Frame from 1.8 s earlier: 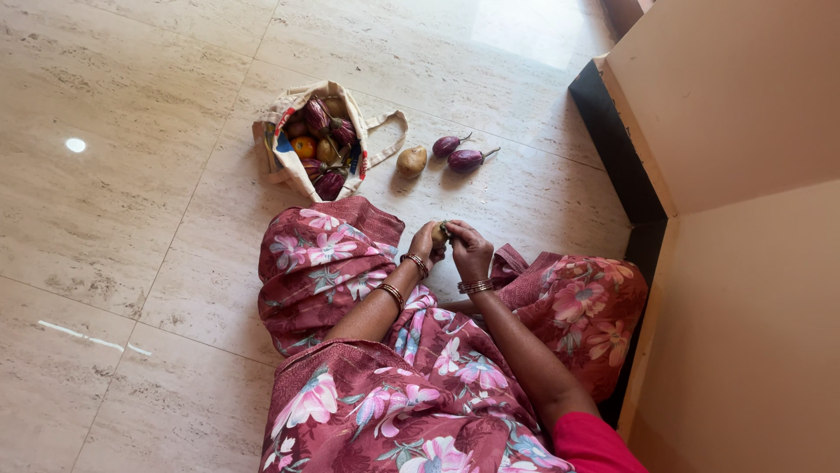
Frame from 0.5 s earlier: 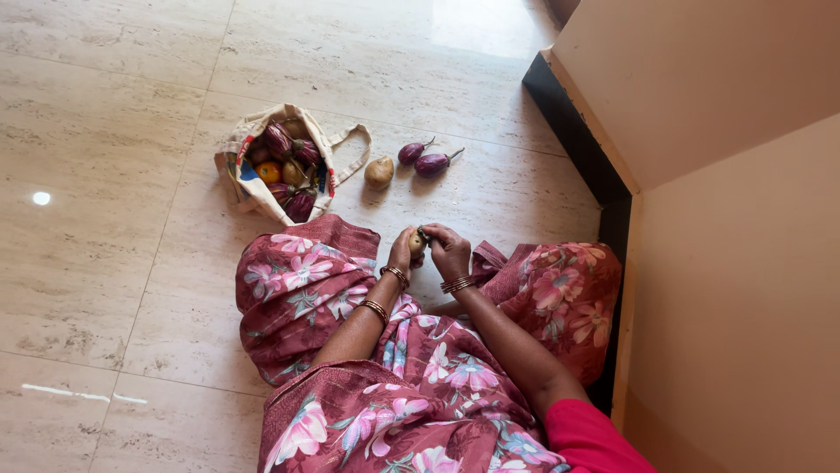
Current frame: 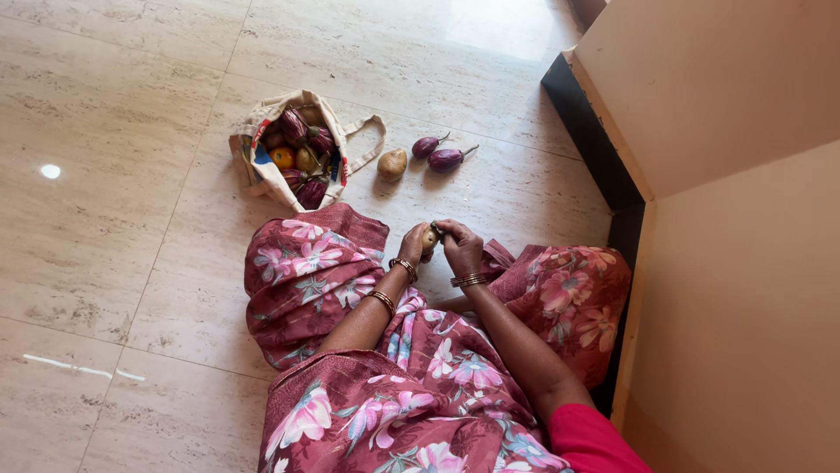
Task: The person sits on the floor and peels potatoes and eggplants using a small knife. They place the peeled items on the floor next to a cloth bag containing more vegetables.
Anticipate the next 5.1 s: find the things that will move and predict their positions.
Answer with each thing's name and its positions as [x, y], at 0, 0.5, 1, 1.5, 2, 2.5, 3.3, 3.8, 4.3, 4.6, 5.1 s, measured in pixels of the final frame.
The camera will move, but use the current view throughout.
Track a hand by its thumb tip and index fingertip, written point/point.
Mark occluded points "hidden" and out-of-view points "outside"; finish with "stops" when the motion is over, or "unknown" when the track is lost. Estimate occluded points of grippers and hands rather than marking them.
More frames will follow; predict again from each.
small dark green scraping tool: [437, 230] [435, 230] [423, 241] [423, 244] [429, 233] [431, 232] [423, 235] [437, 228] [423, 239] [430, 232] [419, 233]
left hand: [422, 221]/[432, 230] [421, 221]/[432, 227] [412, 216]/[424, 223] [405, 216]/[425, 226] [413, 217]/[428, 225] [419, 217]/[427, 228] [410, 216]/[423, 225] [415, 220]/[425, 225] [409, 217]/[419, 225] stops
right hand: [446, 232]/[438, 223] [445, 232]/[438, 223] [433, 244]/[423, 233] [434, 243]/[426, 238] [439, 235]/[432, 226] [441, 233]/[433, 224] [436, 242]/[426, 230] [445, 234]/[439, 223] [436, 241]/[425, 231] [439, 235]/[433, 223] [434, 239]/[424, 230]

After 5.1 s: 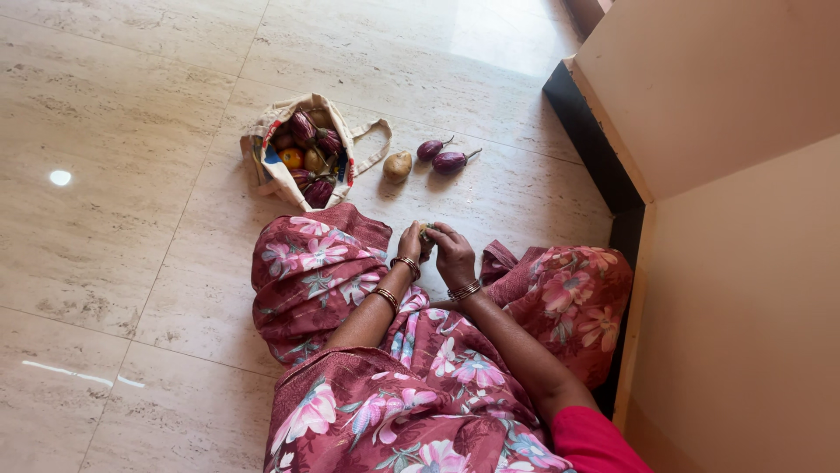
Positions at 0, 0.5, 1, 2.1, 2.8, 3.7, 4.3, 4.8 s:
small dark green scraping tool: [425, 234] [428, 239] [433, 233] [439, 228] [430, 229] [440, 228] [445, 221] [441, 220]
right hand: [439, 240]/[430, 231] [441, 242]/[431, 234] [444, 238]/[434, 229] [448, 232]/[440, 221] [441, 237]/[433, 223] [448, 232]/[442, 220] [452, 226]/[446, 213] [449, 225]/[443, 212]

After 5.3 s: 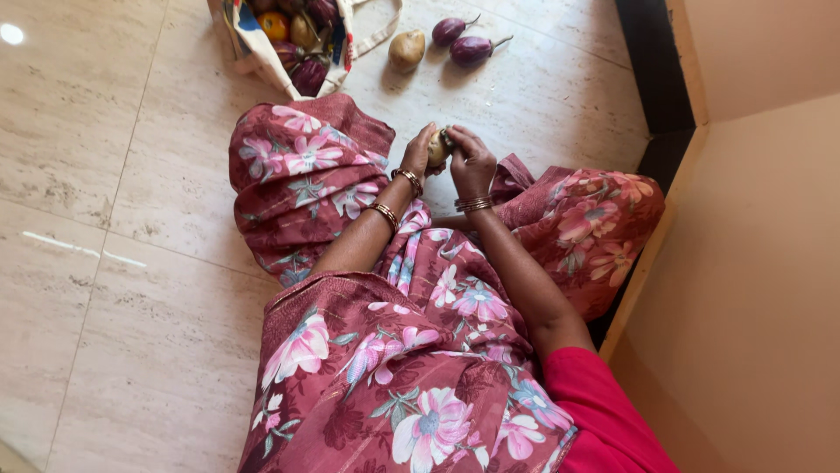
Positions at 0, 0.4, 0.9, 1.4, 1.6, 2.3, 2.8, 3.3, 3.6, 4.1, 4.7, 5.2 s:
small brown potato: [436, 148] [436, 137] [415, 81] stops
purple eggplant with long stem: [287, 54] [287, 54] [287, 54] [339, 84] [356, 95] [409, 126] [436, 164] [429, 159] [428, 160] [426, 163] [428, 161] [426, 150]
left hand: [430, 123]/[441, 138] [425, 116]/[440, 129] [446, 97]/[446, 76] [282, 44]/[277, 18] [274, 44]/[277, 46] [407, 93]/[423, 99] [431, 126]/[441, 135] [420, 125]/[438, 133] [428, 128]/[437, 130] [426, 131]/[437, 132] [429, 127]/[439, 127] [416, 117]/[431, 115]
right hand: [460, 145]/[451, 129] [451, 146]/[443, 130] [469, 143]/[464, 128] [453, 141]/[448, 127] [456, 139]/[451, 128] [454, 126]/[451, 108] [449, 148]/[438, 137] [446, 148]/[433, 140] [443, 160]/[429, 152] [438, 159]/[424, 154] [440, 163]/[425, 157] [437, 166]/[422, 162]

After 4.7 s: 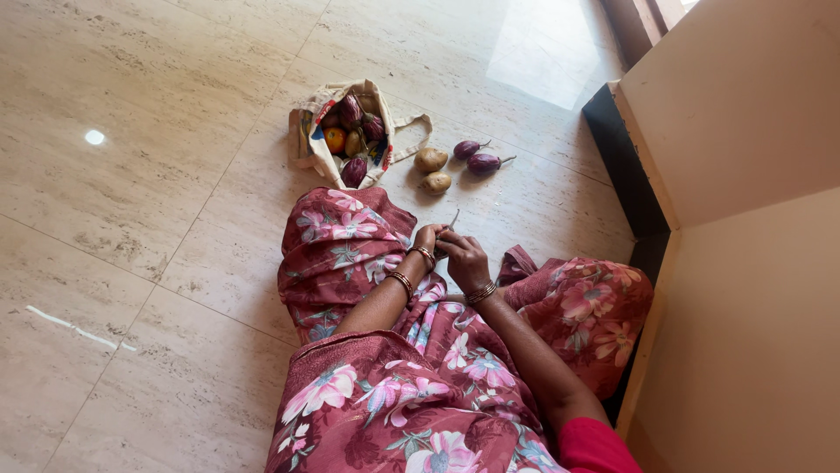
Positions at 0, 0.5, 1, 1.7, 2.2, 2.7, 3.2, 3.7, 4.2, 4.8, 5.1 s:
purple eggplant with long stem: [441, 244] [440, 236] [442, 235] [441, 237] [438, 231] [442, 242] [444, 244] [444, 239] [436, 235] [440, 231] [439, 227]
left hand: [444, 221]/[452, 222] [434, 212]/[446, 212] [439, 208]/[443, 216] [441, 209]/[447, 218] [434, 205]/[442, 212] [435, 213]/[446, 225] [445, 217]/[451, 228] [445, 213]/[450, 228] [432, 208]/[441, 221] [426, 207]/[444, 219] [422, 207]/[441, 217]
right hand: [451, 247]/[439, 241] [448, 250]/[436, 245] [453, 247]/[441, 241] [453, 243]/[444, 235] [453, 239]/[444, 232] [460, 238]/[451, 229] [462, 236]/[455, 226] [461, 236]/[453, 226] [458, 238]/[450, 229] [459, 239]/[452, 231] [460, 239]/[456, 234]

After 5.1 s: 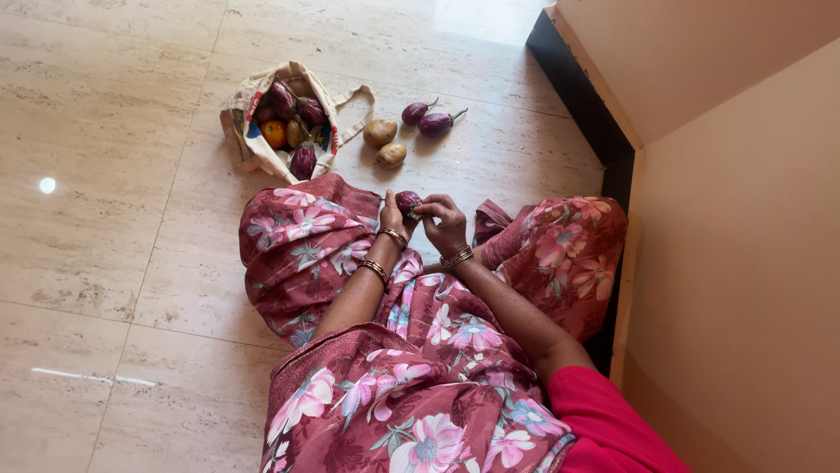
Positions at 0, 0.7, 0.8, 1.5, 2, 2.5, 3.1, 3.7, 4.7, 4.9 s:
purple eggplant with long stem: [407, 204] [411, 213] [416, 217] [423, 228] [419, 222] [419, 223] [423, 222] [417, 224] stops
small dark green scraping tool: [415, 213] [416, 218] [420, 212] [427, 213] [423, 208] [417, 213] [422, 214] [414, 230] [426, 222] [419, 231]
left hand: [385, 187]/[407, 193] [397, 194]/[417, 201] [402, 196]/[419, 204] [415, 204]/[425, 214] [410, 196]/[418, 205] [410, 200]/[421, 210] [414, 196]/[425, 206] [400, 199]/[416, 206] [411, 206]/[421, 218] [400, 203]/[413, 211]
right hand: [425, 212]/[419, 208] [425, 214]/[417, 209] [431, 212]/[421, 206] [436, 214]/[425, 206] [430, 207]/[422, 201] [429, 214]/[418, 208] [433, 213]/[421, 206] [428, 226]/[416, 216] [434, 220]/[422, 211] [431, 231]/[419, 222]

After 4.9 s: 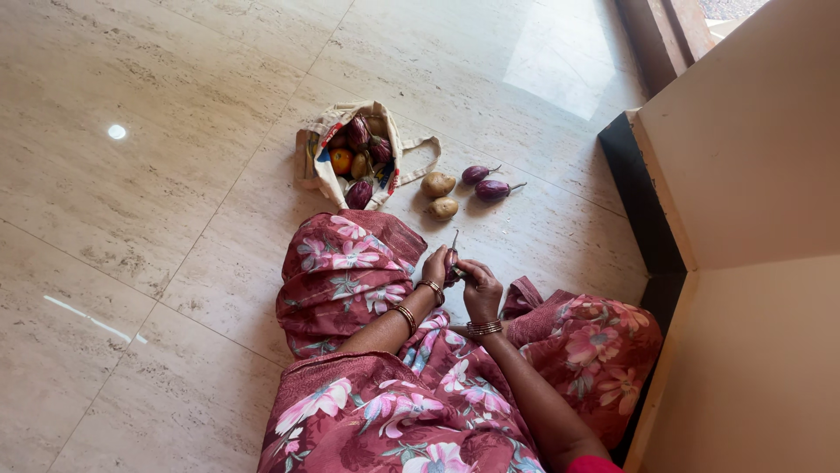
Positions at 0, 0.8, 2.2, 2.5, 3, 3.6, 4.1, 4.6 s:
left hand: [444, 238]/[452, 249] [446, 242]/[454, 253] [452, 239]/[460, 253] [453, 239]/[458, 255] [445, 237]/[455, 251] [445, 232]/[457, 246] [451, 233]/[465, 250] [462, 236]/[467, 253]

